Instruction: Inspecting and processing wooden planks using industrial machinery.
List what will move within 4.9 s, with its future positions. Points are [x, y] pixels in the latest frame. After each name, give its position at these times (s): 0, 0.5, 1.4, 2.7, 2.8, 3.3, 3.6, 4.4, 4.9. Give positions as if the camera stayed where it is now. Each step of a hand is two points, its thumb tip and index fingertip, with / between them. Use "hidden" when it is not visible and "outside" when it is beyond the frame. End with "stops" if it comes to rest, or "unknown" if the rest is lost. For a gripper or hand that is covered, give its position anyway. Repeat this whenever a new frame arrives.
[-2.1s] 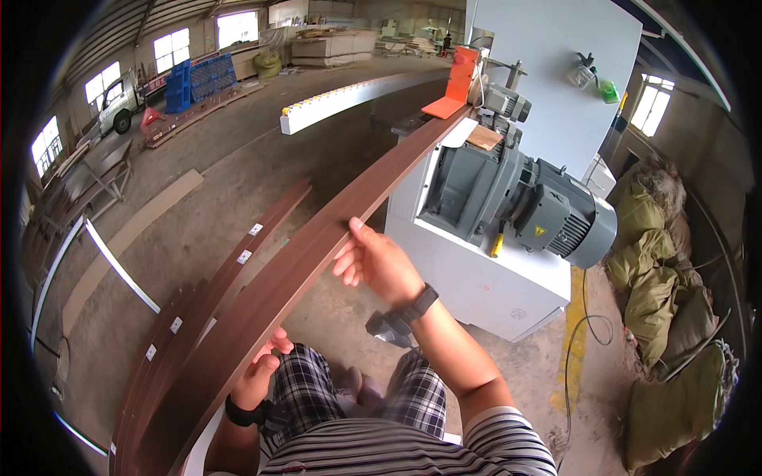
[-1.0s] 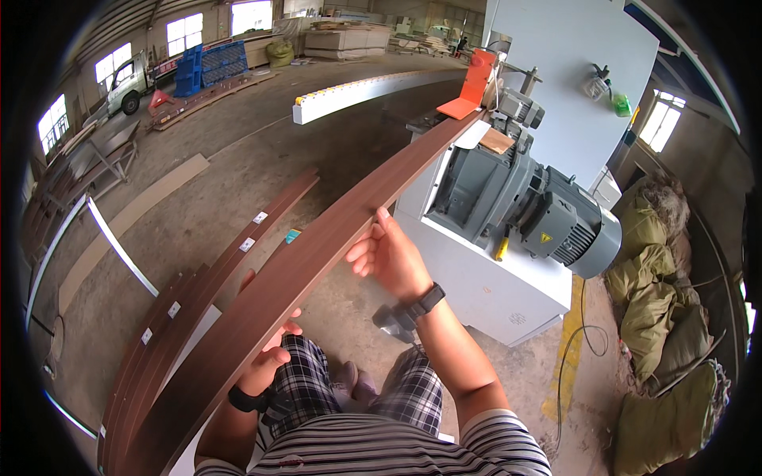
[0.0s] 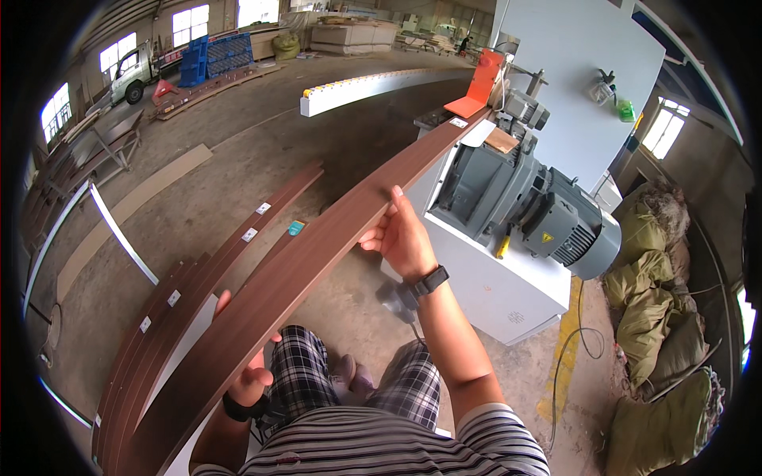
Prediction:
long brown plank with white label: [264, 300] [237, 289] [179, 361] [187, 382] [200, 379] [206, 369] [204, 367] [218, 369] [207, 364]
long brown plank with teal sticker: [252, 275] [252, 275] [252, 275] [252, 275] [252, 275] [252, 275] [252, 275] [252, 275] [174, 345]
left hand: [260, 381]/[222, 293] [147, 423]/[135, 366] [129, 418]/[147, 427] [181, 441]/[199, 444] [186, 428]/[186, 436] [214, 434]/[187, 410] [208, 431]/[182, 415] [202, 433]/[195, 428] [200, 420]/[175, 408]
right hand: [402, 188]/[369, 212] [394, 177]/[374, 190] [254, 242]/[261, 250] [245, 318]/[239, 323] [256, 323]/[252, 326] [330, 315]/[326, 319] [338, 321]/[335, 325] [356, 323]/[352, 326] [367, 326]/[364, 330]

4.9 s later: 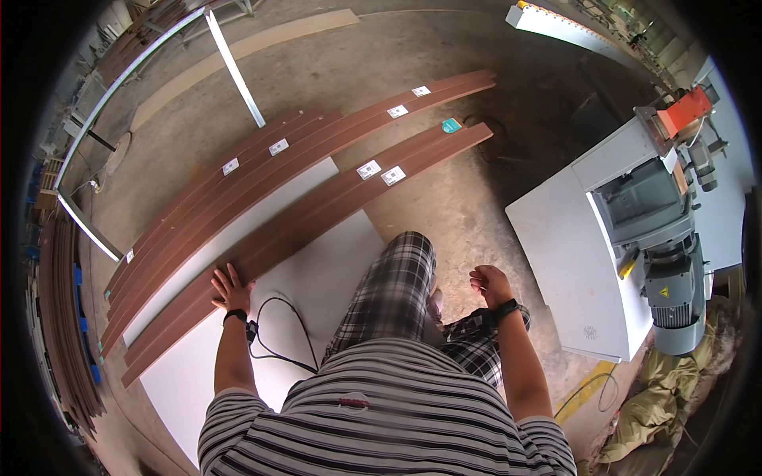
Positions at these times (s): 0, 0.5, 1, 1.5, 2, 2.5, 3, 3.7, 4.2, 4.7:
long brown plank with white label: [298, 237] [299, 216] [322, 206] stops
long brown plank with teal sticker: [286, 223] [289, 203] [254, 226] stops
short brown drilled plank: hidden hidden hidden hidden hidden [672, 150] [672, 150] [661, 150] [550, 148] [493, 167]
left hand: [252, 284]/[229, 264] [241, 267]/[235, 243] [280, 276]/[270, 256] [283, 320]/[280, 313] [315, 301]/[296, 257] [315, 303]/[299, 248] [318, 299]/[306, 245] [338, 295]/[327, 253] [357, 270]/[390, 236] [283, 284]/[279, 253]
right hand: [483, 267]/[477, 268] [486, 268]/[480, 269] [517, 245]/[508, 246] [506, 259]/[498, 259] [494, 289]/[495, 286] [511, 283]/[507, 283] [564, 250]/[554, 253] [635, 167]/[621, 162] [425, 240]/[407, 239] [531, 184]/[494, 174]

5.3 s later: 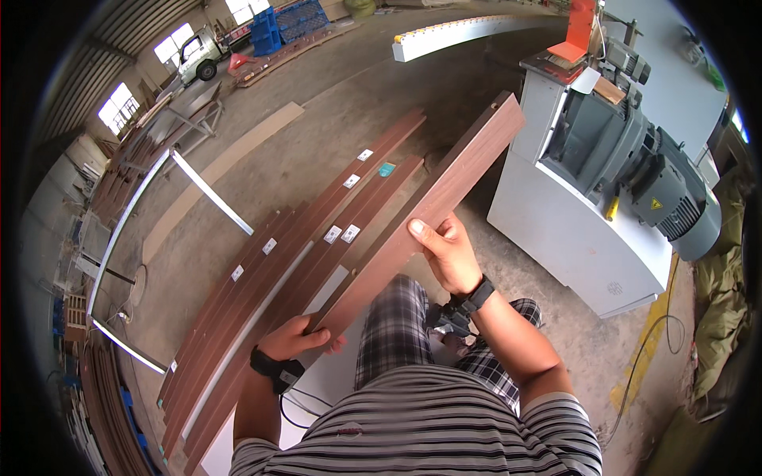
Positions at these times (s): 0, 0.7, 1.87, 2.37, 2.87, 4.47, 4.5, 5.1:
short brown drilled plank: [417, 223] [374, 267] [309, 323] stops
short brown drilled plank: hidden hidden hidden [576, 63] [576, 63] [326, 281] [316, 289] [257, 309]
left hand: [330, 334]/[339, 332] [316, 334]/[298, 305] [303, 359]/[283, 338] [313, 361]/[295, 337] [315, 361]/[297, 337] [286, 329]/[293, 324] [294, 328]/[300, 324] [261, 331]/[269, 332]
right hand: [417, 224]/[412, 199] [432, 217]/[419, 219] unknown

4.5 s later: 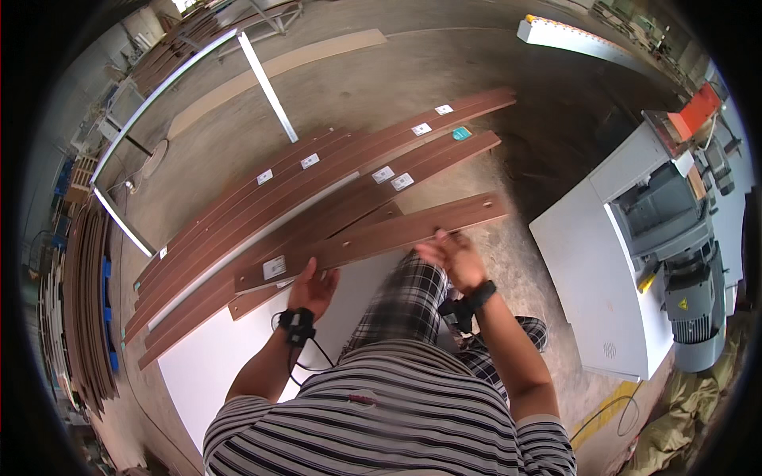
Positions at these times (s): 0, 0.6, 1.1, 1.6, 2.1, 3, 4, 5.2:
short brown drilled plank: [369, 240] [288, 235] [287, 242] [302, 231] stops
short brown drilled plank: hidden hidden hidden hidden [674, 141] [667, 141] [528, 165] [315, 241]
left hand: [310, 260]/[316, 257] [267, 245]/[275, 249] [295, 253]/[288, 224] [298, 237]/[290, 215] [308, 244]/[297, 220] [324, 270]/[320, 265] [341, 227]/[345, 211] [288, 256]/[298, 262]
right hand: [443, 233]/[435, 231] [531, 295]/[529, 296] [529, 307]/[526, 313] [534, 309]/[529, 314] [533, 308]/[528, 313] [663, 157]/[652, 168] [570, 172]/[551, 174] [532, 301]/[530, 302]

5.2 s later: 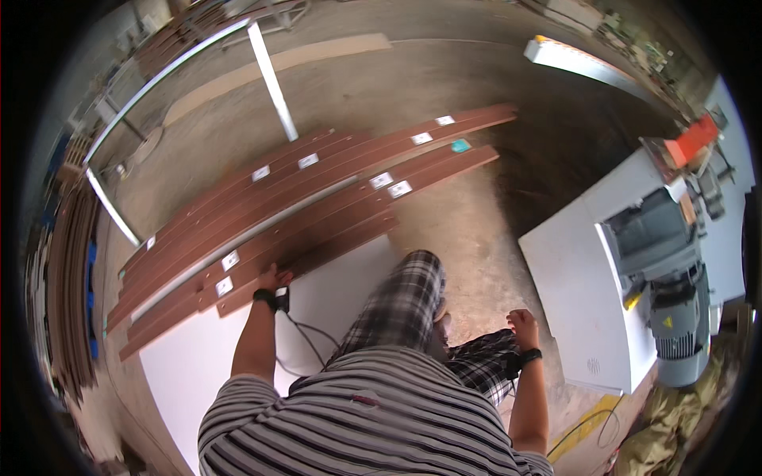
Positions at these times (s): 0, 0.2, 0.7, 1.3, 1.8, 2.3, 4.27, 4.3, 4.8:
short brown plank: hidden hidden hidden hidden [656, 162] [655, 162] [316, 246] [319, 243] [328, 242]
left hand: [269, 261]/[279, 268] [266, 268]/[272, 271] [286, 301]/[282, 310] [287, 304]/[282, 311] [287, 303]/[282, 307] [289, 302]/[283, 307] [313, 267]/[315, 236] [311, 269]/[312, 238] [307, 277]/[311, 249]
right hand: [513, 312]/[510, 313] [497, 327]/[499, 327] [517, 325]/[511, 324] [513, 320]/[509, 319] [539, 296]/[536, 293] [658, 171]/[648, 169] [469, 325]/[471, 321] [470, 324]/[472, 320] [526, 281]/[527, 279]

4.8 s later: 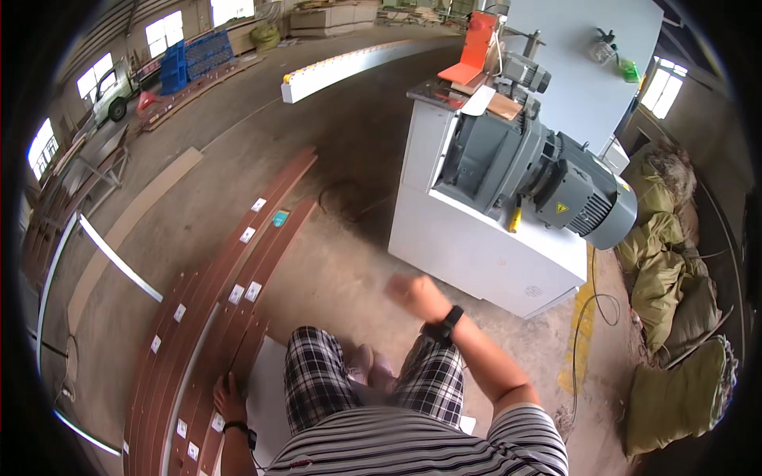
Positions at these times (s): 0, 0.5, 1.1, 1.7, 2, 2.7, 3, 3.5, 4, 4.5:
small brown board: hidden [408, 74] [404, 78] [282, 224] [255, 342] [206, 358] [206, 366] [207, 349] stops
left hand: [244, 398]/[229, 374] [245, 397]/[222, 375] [246, 400]/[222, 377] [252, 387]/[226, 361] [262, 347]/[266, 323] [221, 368]/[201, 351] [214, 378]/[194, 361] [252, 386]/[217, 368] [255, 392]/[216, 368] [246, 387]/[217, 368]
right hand: [390, 292]/[391, 289] [450, 108]/[460, 95] [385, 77]/[380, 94] [318, 256]/[318, 255] [317, 344]/[309, 342] [420, 327]/[420, 326] [422, 341]/[423, 331] [422, 337]/[420, 335] stops

